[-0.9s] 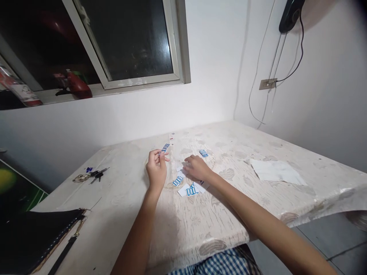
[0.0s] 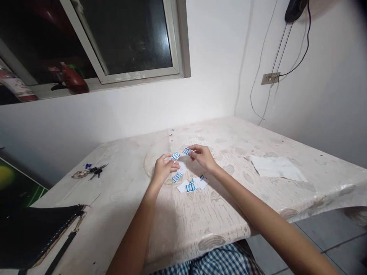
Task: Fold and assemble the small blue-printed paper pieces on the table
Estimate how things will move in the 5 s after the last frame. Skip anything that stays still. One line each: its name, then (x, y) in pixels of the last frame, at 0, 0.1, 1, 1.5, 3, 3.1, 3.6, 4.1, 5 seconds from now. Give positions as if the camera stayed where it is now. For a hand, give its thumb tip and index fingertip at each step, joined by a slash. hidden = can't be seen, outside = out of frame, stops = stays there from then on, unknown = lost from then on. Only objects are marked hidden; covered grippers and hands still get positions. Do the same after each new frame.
stack of blue-printed paper pieces: (175, 157) (178, 158) (183, 160) (183, 161) (173, 157) (177, 159) (184, 163) (182, 162) (164, 152)
left hand: (177, 158)/(173, 156) (180, 159)/(177, 158) (183, 162)/(184, 158) (184, 162)/(185, 158) (171, 159)/(171, 157) (176, 160)/(176, 159) (184, 165)/(184, 159) (184, 164)/(183, 159) (164, 156)/(164, 154)
right hand: (189, 152)/(185, 151) (188, 153)/(184, 153) (187, 158)/(181, 157) (185, 159)/(181, 157) (190, 154)/(185, 148) (188, 155)/(184, 151) (188, 159)/(181, 159) (187, 158)/(179, 156) (188, 171)/(178, 161)

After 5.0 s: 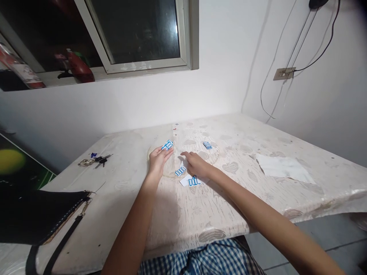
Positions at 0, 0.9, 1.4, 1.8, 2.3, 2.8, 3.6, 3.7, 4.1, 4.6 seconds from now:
stack of blue-printed paper pieces: (167, 145) (183, 155) (185, 152) (166, 149) (170, 151) (182, 157) (175, 149) (173, 148) (173, 149) (182, 156)
left hand: (167, 149)/(167, 147) (185, 158)/(187, 153) (181, 156)/(184, 152) (164, 155)/(166, 150) (169, 156)/(170, 150) (180, 159)/(184, 156) (174, 153)/(176, 151) (172, 152)/(173, 150) (172, 152)/(174, 150) (184, 157)/(186, 154)
right hand: (191, 165)/(180, 155) (186, 155)/(184, 154) (184, 158)/(180, 155) (186, 169)/(183, 161) (187, 165)/(179, 158) (188, 155)/(183, 156) (187, 158)/(185, 153) (184, 166)/(184, 160) (190, 161)/(184, 150) (188, 157)/(181, 157)

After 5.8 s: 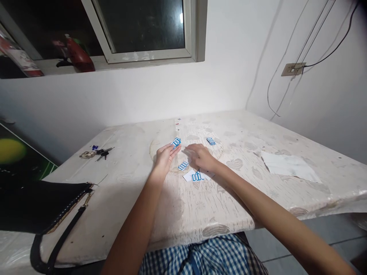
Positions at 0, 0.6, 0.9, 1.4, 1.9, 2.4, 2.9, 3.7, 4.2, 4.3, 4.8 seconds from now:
stack of blue-printed paper pieces: (176, 142) (175, 142) (180, 145) (187, 152) (189, 153) (177, 143) (179, 144) (177, 148) (189, 154) stops
blue-printed paper piece: (183, 166) (183, 166) (183, 166) (183, 166) (183, 166) (183, 166) (186, 164) (190, 158) (190, 154) (191, 153) hidden
left hand: (175, 146)/(175, 144) (174, 146)/(173, 143) (178, 147)/(180, 146) (187, 153)/(189, 149) (188, 151)/(190, 150) (177, 147)/(176, 144) (177, 149)/(178, 146) (176, 151)/(177, 150) (187, 155)/(191, 152) (189, 154)/(192, 152) (190, 153)/(194, 149)
right hand: (192, 157)/(184, 148) (195, 157)/(184, 150) (196, 147)/(191, 141) (195, 154)/(185, 151) (196, 153)/(186, 149) (184, 170)/(180, 165) (187, 167)/(184, 163) (193, 159)/(188, 159) (194, 152)/(192, 151) (195, 152)/(192, 151) (194, 150)/(189, 149)

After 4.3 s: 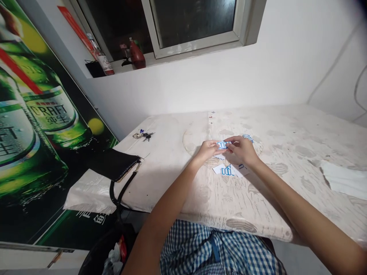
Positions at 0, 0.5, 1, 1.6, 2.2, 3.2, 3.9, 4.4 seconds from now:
stack of blue-printed paper pieces: (222, 145) (221, 144) (220, 138) (204, 131) (206, 132) (208, 133) (221, 148) (215, 138)
left hand: (220, 146)/(224, 144) (221, 145)/(226, 142) (218, 141)/(220, 137) (203, 135)/(205, 131) (205, 135)/(207, 132) (206, 137)/(209, 133) (223, 150)/(227, 146) (213, 142)/(218, 138)
right hand: (226, 145)/(223, 143) (226, 142)/(221, 140) (227, 140)/(228, 132) (221, 154)/(218, 153) (223, 159)/(216, 150) (226, 158)/(223, 160) (227, 150)/(230, 154) (225, 150)/(225, 147)

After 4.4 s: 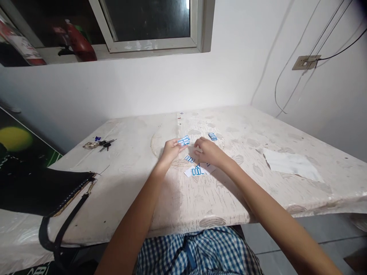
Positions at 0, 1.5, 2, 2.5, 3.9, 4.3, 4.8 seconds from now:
stack of blue-printed paper pieces: (184, 141) (187, 147) (177, 137) (179, 139) (196, 149) (198, 154) (195, 154)
blue-printed paper piece: (188, 173) (188, 173) (188, 173) (189, 173) (192, 146) (195, 154) hidden
left hand: (182, 145)/(187, 140) (187, 148)/(189, 145) (177, 142)/(178, 140) (178, 143)/(181, 140) (192, 150)/(195, 146) (194, 156)/(197, 153) (192, 155)/(198, 151)
right hand: (194, 152)/(194, 149) (198, 146)/(185, 142) (194, 177)/(188, 174) (195, 176)/(186, 176) (195, 140)/(195, 140) (195, 144)/(192, 143) (200, 147)/(196, 153)

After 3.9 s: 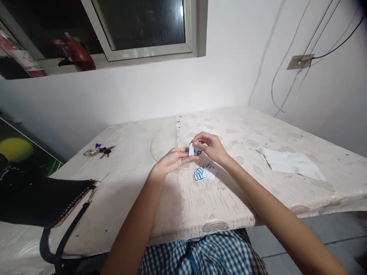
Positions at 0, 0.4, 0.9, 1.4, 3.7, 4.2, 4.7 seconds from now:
stack of blue-printed paper pieces: (196, 153) (197, 158) (194, 158) (190, 157) (193, 152) (192, 152) (190, 147)
blue-printed paper piece: (191, 150) (195, 158) hidden hidden hidden hidden hidden
left hand: (192, 154)/(195, 150) (194, 160)/(197, 156) (192, 159)/(197, 154) (191, 156)/(195, 155) (190, 155)/(194, 152) (188, 154)/(193, 151) (186, 151)/(187, 148)
right hand: (194, 143)/(194, 144) (195, 148)/(192, 147) (199, 151)/(195, 157) (198, 154)/(194, 161) unknown

